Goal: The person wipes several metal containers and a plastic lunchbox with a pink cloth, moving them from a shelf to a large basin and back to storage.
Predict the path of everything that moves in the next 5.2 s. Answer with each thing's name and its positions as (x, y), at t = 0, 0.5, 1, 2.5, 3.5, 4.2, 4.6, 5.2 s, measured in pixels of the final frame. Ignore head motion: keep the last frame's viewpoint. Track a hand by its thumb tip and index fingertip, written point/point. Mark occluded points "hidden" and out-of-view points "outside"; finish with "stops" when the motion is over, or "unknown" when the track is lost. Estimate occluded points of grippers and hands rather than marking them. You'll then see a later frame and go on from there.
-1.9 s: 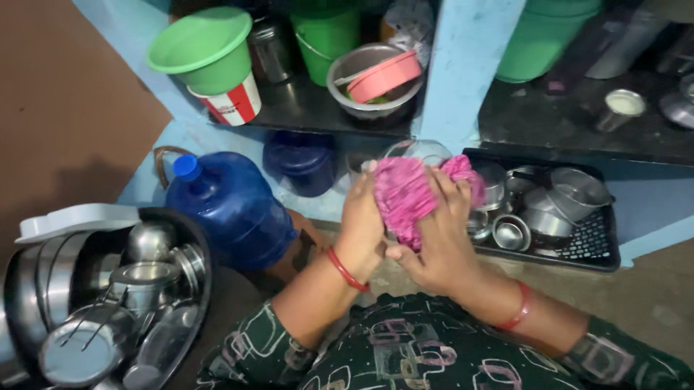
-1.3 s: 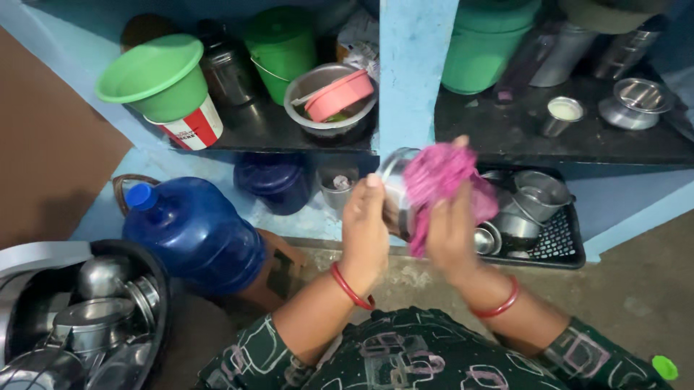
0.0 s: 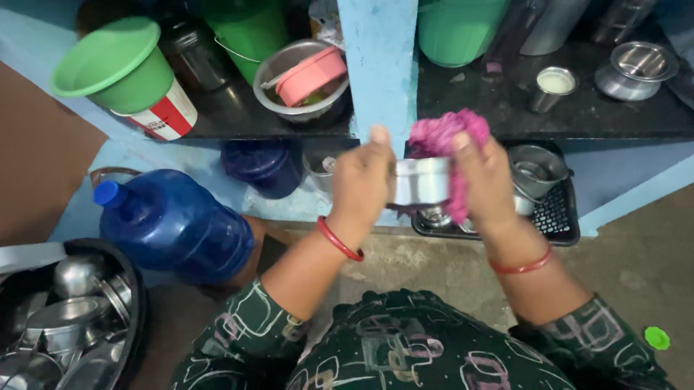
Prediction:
pink cloth: (447, 139) (471, 171) (448, 167) hidden (404, 241) (95, 277) (64, 303) (12, 299)
small round steel container: (421, 182) (417, 154) (422, 182) (448, 236) (474, 200) hidden hidden hidden
white plastic compartment lunchbox: (30, 256) (30, 256) (30, 256) (30, 256) (30, 256) (30, 256) (74, 264) (84, 230)
left hand: (386, 141)/(392, 174) (365, 144)/(417, 140) (398, 155)/(428, 158) (383, 256)/(384, 255) (361, 251)/(365, 243) (6, 357)/(18, 337) (1, 296)/outside outside
right hand: (451, 146)/(428, 143) (465, 175)/(471, 151) (437, 188)/(441, 178) (447, 257)/(447, 261) (404, 218)/(399, 224) (101, 262)/(82, 233) (64, 291)/(50, 261) (36, 324)/(7, 256)

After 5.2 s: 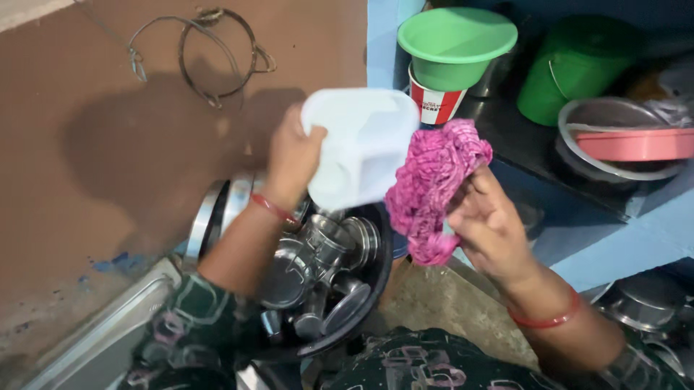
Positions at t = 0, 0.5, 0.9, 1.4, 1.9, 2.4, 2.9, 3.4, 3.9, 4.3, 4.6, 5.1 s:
pink cloth: (434, 184) (423, 205) (443, 153) (435, 204) (439, 159) (462, 193) (479, 135) (441, 158) (439, 165) (456, 210) (450, 170) (471, 193)
white plastic compartment lunchbox: (360, 145) (418, 192) (402, 185) (407, 190) (401, 193) (404, 204) (444, 220) (425, 230) (415, 230) (429, 220) (425, 240) (425, 205)
left hand: (323, 128)/(316, 109) (378, 186)/(392, 156) (417, 206)/(384, 161) (395, 217)/(376, 169) (426, 234)/(379, 173) (429, 257)/(390, 186) (452, 292)/(420, 205) (429, 259)/(422, 199) (412, 257)/(405, 204) (422, 264)/(406, 207) (441, 262)/(438, 219) (404, 248)/(395, 196)
right hand: (446, 215)/(450, 149) (407, 232)/(395, 219) (432, 183)/(436, 169) (398, 237)/(394, 220) (412, 212)/(410, 191) (452, 227)/(444, 206) (438, 185)/(462, 154) (459, 195)/(448, 168) (461, 197)/(445, 169) (460, 178)/(469, 149) (427, 209)/(435, 185) (495, 178)/(482, 152)

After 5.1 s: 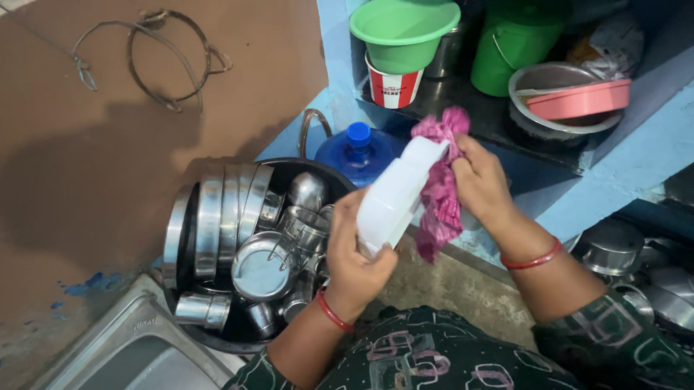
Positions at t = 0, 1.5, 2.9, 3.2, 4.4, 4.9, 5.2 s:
pink cloth: (441, 179) (425, 149) (537, 214) (524, 306) outside (693, 233) (586, 246)
white plastic compartment lunchbox: (397, 195) (380, 194) (520, 197) (545, 209) (617, 255) (606, 245) (610, 218)
left hand: (382, 240)/(367, 190) (376, 241)/(360, 185) (512, 247)/(502, 178) (534, 255)/(513, 188) (606, 260)/(575, 257) (597, 259)/(602, 245) (568, 249)/(568, 231)
right hand: (462, 162)/(447, 138) (414, 195)/(409, 165) (534, 248)/(538, 231) (549, 310)/(544, 269) outside (655, 255)/outside (571, 278)/(584, 243)

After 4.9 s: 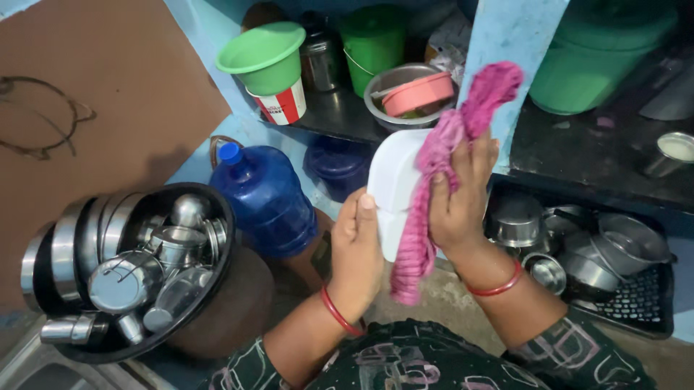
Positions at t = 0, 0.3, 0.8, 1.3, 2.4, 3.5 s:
pink cloth: (442, 163) (378, 194) (420, 192) (413, 110) (239, 144) (181, 153)
white plastic compartment lunchbox: (397, 190) (401, 166) (347, 184) (403, 52) (349, 82) (349, 82)
left hand: (365, 201)/(382, 189) (354, 199)/(360, 184) (280, 190)/(302, 186) (275, 217)/(286, 211) (62, 259)/(67, 246) (178, 214)/(173, 201)
right hand: (424, 188)/(442, 150) (376, 224)/(373, 192) (410, 186)/(402, 169) (421, 65)/(419, 55) (249, 125)/(235, 115) (181, 147)/(182, 130)

